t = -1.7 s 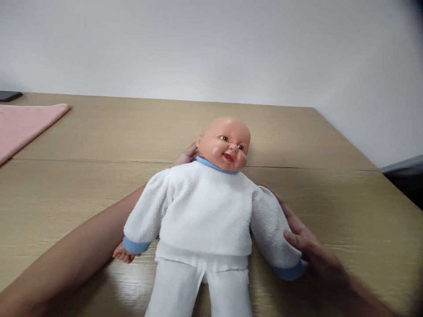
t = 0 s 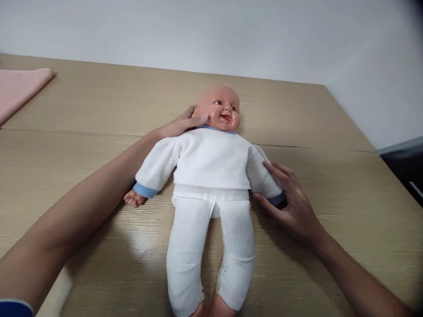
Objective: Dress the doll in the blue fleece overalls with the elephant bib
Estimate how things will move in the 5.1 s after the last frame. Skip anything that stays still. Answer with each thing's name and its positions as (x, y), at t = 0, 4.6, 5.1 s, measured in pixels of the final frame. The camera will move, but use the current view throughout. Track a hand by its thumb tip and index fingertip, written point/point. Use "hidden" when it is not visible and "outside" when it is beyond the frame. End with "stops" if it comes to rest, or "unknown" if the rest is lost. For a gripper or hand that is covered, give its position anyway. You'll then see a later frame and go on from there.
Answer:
baby doll in white top: (213, 172) (210, 163) (210, 163)

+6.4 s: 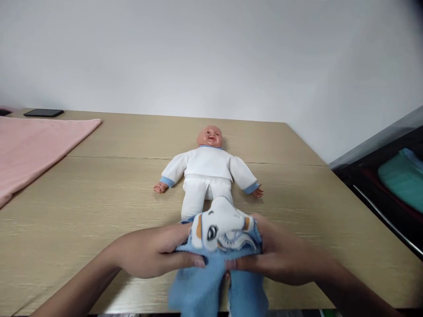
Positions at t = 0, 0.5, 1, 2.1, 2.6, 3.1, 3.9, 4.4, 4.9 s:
blue fleece overalls with elephant bib: (219, 262) (220, 272) (211, 258) (213, 242) (208, 249) (201, 274) (202, 255) (206, 240) (216, 249)
left hand: (205, 273)/(219, 254) outside/(217, 300) unknown
right hand: (225, 268)/(213, 247) outside/(195, 280) (220, 265)/(195, 243) (212, 275)/(194, 235) (214, 252)/(203, 248) (204, 261)/(203, 261) (202, 256)/(193, 245) (205, 252)/(192, 221) (233, 252)/(234, 235)

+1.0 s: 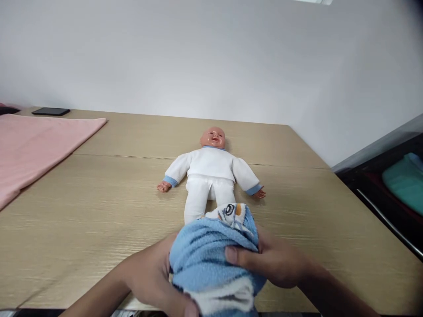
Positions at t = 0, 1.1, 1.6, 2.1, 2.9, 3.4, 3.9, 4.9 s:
blue fleece overalls with elephant bib: (215, 255) (217, 241) (211, 247) (204, 273) (204, 254) (209, 239) (218, 249) (230, 245)
right hand: (225, 262)/(198, 241) (217, 272)/(198, 233) (218, 250)/(206, 247) (206, 260)/(205, 260) (204, 255)/(196, 244) (208, 251)/(195, 220) (236, 251)/(236, 235) (243, 213)/(230, 214)

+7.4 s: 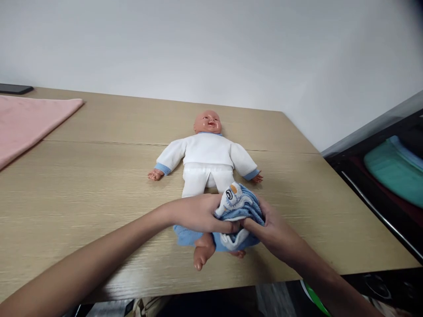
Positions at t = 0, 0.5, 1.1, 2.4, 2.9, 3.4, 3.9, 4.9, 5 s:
blue fleece overalls with elephant bib: (230, 218) (232, 233) (235, 238) (232, 216) (231, 210) (219, 216) (208, 199) (212, 182) (213, 185)
left hand: (241, 236)/(241, 222) (225, 244)/(230, 217) (225, 246)/(238, 213) unknown
right hand: (235, 218)/(232, 197) (244, 240)/(232, 223) (246, 256)/(238, 224) (247, 225)/(252, 210) (248, 224)/(241, 198) (238, 192)/(234, 193) (228, 175)/(228, 176) (227, 156)/(226, 160) (235, 174)/(232, 172)

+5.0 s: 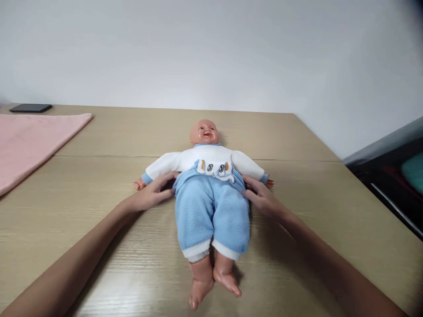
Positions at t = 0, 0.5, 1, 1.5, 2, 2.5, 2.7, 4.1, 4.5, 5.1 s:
blue fleece overalls with elephant bib: (212, 203) (215, 202) (217, 213) (216, 214) (215, 203) (217, 207) (216, 207) (213, 209) (213, 207) (208, 207)
left hand: (181, 191)/(183, 186) (182, 184)/(185, 181) (186, 188)/(190, 186) (185, 194)/(182, 194) (190, 172)/(190, 175) (188, 173)/(192, 173) (186, 178)/(190, 180) unknown
right hand: (237, 190)/(235, 187) (244, 184)/(232, 176) unknown

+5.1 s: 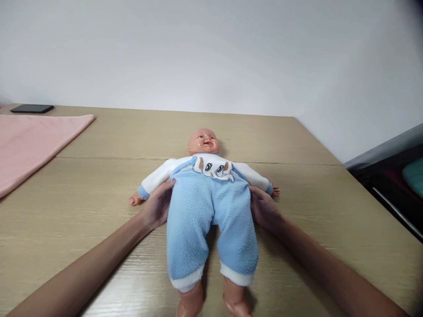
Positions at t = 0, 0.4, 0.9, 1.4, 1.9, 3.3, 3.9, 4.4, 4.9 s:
blue fleece overalls with elephant bib: (211, 211) (212, 212) (212, 213) (209, 218) (211, 218) (196, 214) (204, 215) (211, 216) (214, 218)
left hand: (181, 180)/(184, 179) (181, 180)/(187, 180) (183, 180)/(190, 182) (173, 183)/(175, 184) (172, 176)/(172, 182) (171, 188)/(173, 186) (162, 173)/(165, 175) (174, 161)/(175, 165) (181, 161)/(185, 164)
right hand: (241, 187)/(236, 186) (241, 188)/(236, 186) (244, 189)/(242, 189) (240, 186)/(237, 185) (238, 179)/(237, 182) (165, 170)/(155, 168) (175, 175)/(168, 178) (183, 159)/(186, 166) (190, 162)/(197, 164)

